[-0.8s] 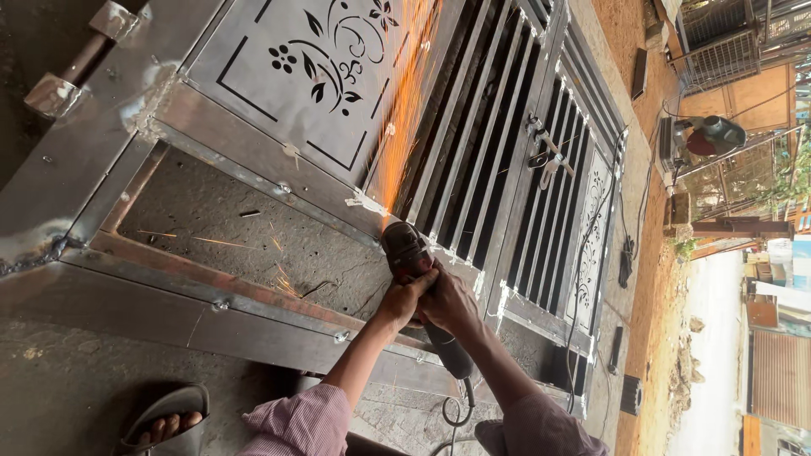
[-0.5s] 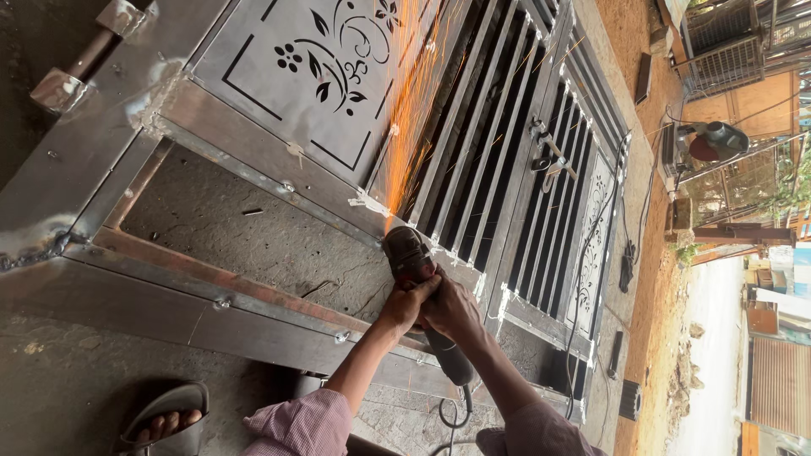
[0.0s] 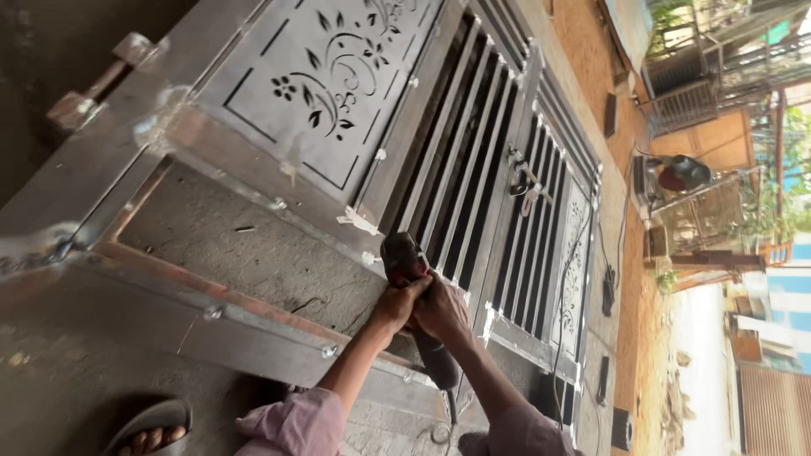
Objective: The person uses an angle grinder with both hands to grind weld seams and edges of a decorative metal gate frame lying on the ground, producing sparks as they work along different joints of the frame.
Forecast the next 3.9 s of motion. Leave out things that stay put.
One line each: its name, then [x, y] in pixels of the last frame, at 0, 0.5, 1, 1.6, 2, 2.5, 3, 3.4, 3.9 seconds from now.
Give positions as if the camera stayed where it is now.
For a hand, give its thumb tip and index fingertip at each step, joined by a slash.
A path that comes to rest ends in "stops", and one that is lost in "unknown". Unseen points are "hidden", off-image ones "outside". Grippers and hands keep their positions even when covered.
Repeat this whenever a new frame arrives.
angle grinder: [419, 305] [349, 231] [364, 250] [371, 256] [370, 249] [366, 250] [366, 245] [370, 248] [362, 246]
left hand: [429, 277]/[423, 284] [345, 198]/[346, 206] [364, 219]/[361, 231] [370, 222]/[367, 236] [365, 215]/[368, 229] [365, 219]/[365, 229] [363, 210]/[364, 221] [370, 213]/[370, 229] [362, 213]/[363, 224]
right hand: [416, 293]/[420, 273] [342, 220]/[344, 206] [360, 240]/[361, 222] [360, 243]/[365, 233] [361, 240]/[366, 226] [355, 241]/[359, 227] [357, 235]/[359, 221] [360, 234]/[365, 221] [355, 236]/[356, 218]

